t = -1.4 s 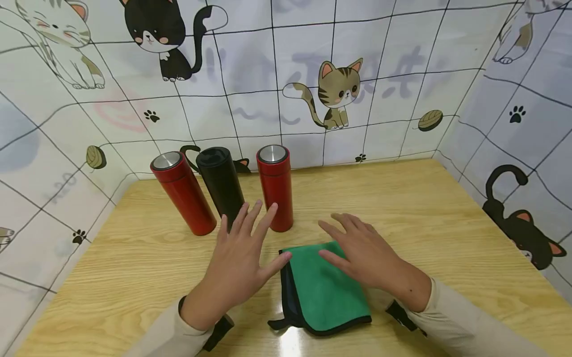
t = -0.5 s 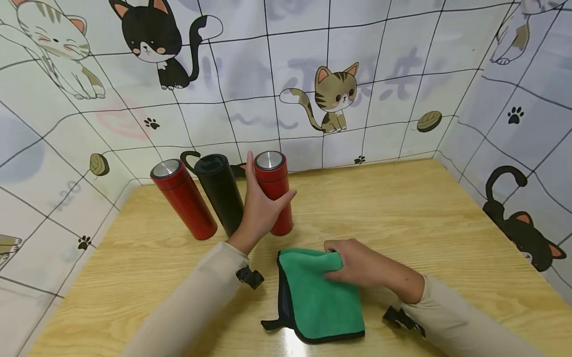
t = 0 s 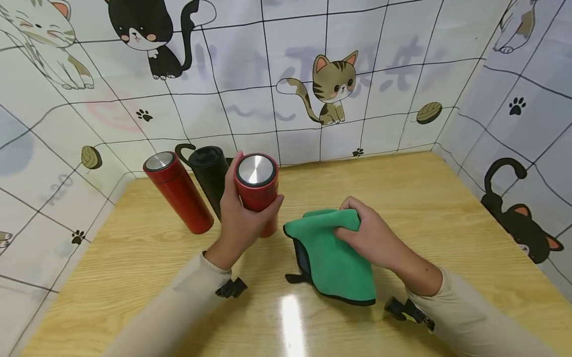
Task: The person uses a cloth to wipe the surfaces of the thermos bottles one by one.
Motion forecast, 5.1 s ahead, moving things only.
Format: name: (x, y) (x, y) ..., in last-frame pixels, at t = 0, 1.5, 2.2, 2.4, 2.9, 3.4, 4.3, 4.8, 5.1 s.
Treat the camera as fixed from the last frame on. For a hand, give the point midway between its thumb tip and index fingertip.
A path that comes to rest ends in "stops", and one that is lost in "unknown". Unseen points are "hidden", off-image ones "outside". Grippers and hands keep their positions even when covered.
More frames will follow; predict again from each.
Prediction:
red thermos with silver top: (260, 197) (285, 250) stops
green cloth with black trim: (331, 255) (322, 243) (326, 239) (325, 236) (325, 238) (327, 238) (325, 240) (327, 240) (326, 245)
left hand: (266, 177) (294, 232) (295, 233) (296, 233) (296, 233) (298, 233) (287, 231) stops
right hand: (342, 228) (309, 240) (318, 233) (319, 233) (319, 234) (320, 233) (320, 235) (321, 233) (319, 238)

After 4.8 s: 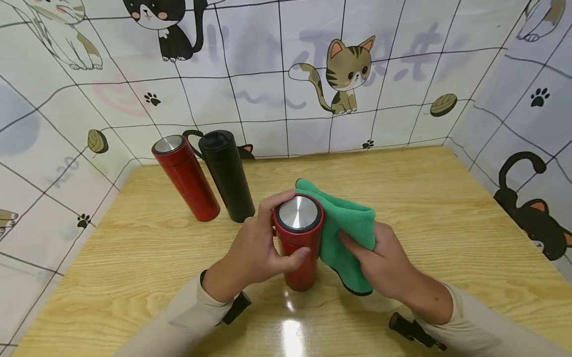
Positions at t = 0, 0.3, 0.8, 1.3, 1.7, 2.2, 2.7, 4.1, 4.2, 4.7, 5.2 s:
red thermos with silver top: (299, 242) (299, 241) (299, 240) (299, 240) (299, 239) (299, 237) (300, 239) (301, 235) (300, 232) (295, 229) (289, 228)
green cloth with black trim: (341, 229) (339, 235) (338, 235) (339, 232) (339, 230) (341, 228) (341, 227) (335, 235) (334, 234) (334, 236) (329, 242)
left hand: (306, 221) (304, 220) (303, 219) (303, 219) (304, 218) (303, 219) (298, 215) (295, 212) (297, 212) (297, 208) (292, 207)

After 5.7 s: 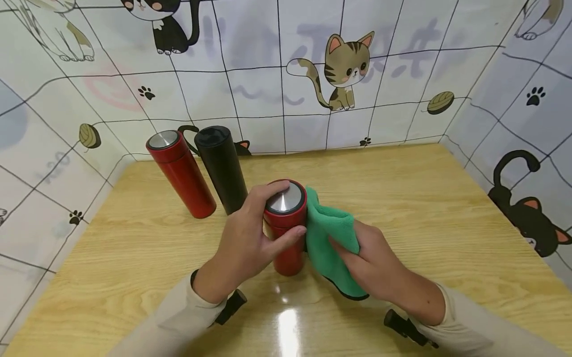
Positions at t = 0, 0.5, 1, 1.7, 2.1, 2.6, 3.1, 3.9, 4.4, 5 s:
red thermos with silver top: (288, 225) (291, 222) (289, 221) (289, 222) (289, 223) (291, 224) (292, 230) (289, 239) (290, 240) (289, 246)
green cloth with black trim: (327, 237) (329, 236) (327, 238) (331, 238) (329, 233) (329, 234) (331, 237) (319, 216) (321, 219) (317, 222)
left hand: (297, 207) (295, 203) (292, 203) (289, 198) (297, 206) (296, 208) (303, 219) (307, 231) (302, 232) (302, 236)
right hand: (327, 226) (329, 223) (327, 226) (330, 224) (329, 221) (328, 219) (326, 219) (340, 230) (341, 233) (338, 240)

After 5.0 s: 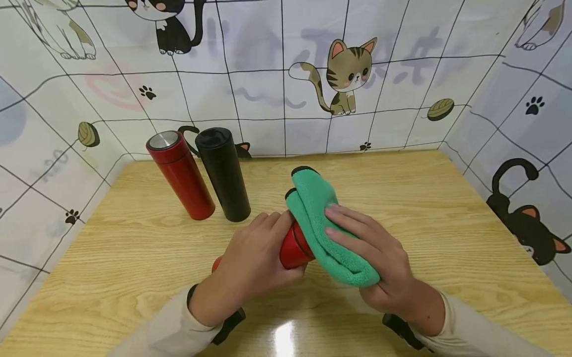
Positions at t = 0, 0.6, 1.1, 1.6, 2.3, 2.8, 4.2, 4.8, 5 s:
red thermos with silver top: (290, 250) (292, 246) (293, 243) (277, 257) (261, 236) (260, 231) (322, 173) (329, 172) (329, 172)
green cloth with black trim: (321, 226) (335, 227) (347, 224) (325, 265) (320, 273) (319, 274) (307, 317) stops
left hand: (303, 240) (304, 235) (309, 235) (293, 235) (246, 224) (240, 222) (332, 154) (339, 157) (335, 158)
right hand: (341, 244) (344, 228) (343, 221) (314, 238) (317, 243) (316, 244) (307, 306) stops

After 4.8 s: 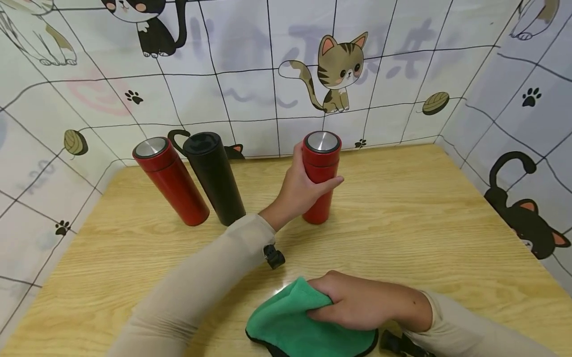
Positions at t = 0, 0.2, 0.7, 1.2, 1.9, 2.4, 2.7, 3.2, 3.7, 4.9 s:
black thermos: (216, 178) (216, 178) (216, 178) (217, 181) (228, 196) (265, 231) (292, 258) (298, 259) stops
green cloth with black trim: (301, 323) (300, 325) (300, 331) (300, 327) (326, 235) (335, 223) (337, 224) (336, 239) stops
left hand: (332, 157) (328, 159) (250, 188) (214, 168) (228, 186) (266, 219) (293, 240) (302, 244) (300, 246) (298, 249)
right hand: (301, 313) (300, 314) (303, 320) (301, 313) (342, 217) (353, 208) (347, 213) (323, 235) (326, 232) (330, 231)

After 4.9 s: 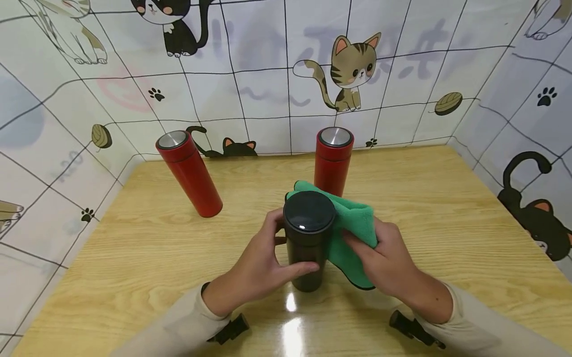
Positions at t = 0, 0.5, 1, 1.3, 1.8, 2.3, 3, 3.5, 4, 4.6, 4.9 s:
black thermos: (308, 242) (309, 242) (309, 242) (309, 243) (308, 243) (309, 242) (299, 236) stops
left hand: (309, 239) (309, 239) (310, 239) (310, 239) (310, 238) (310, 238) (303, 218) (298, 213) (302, 216) (313, 224) (316, 227)

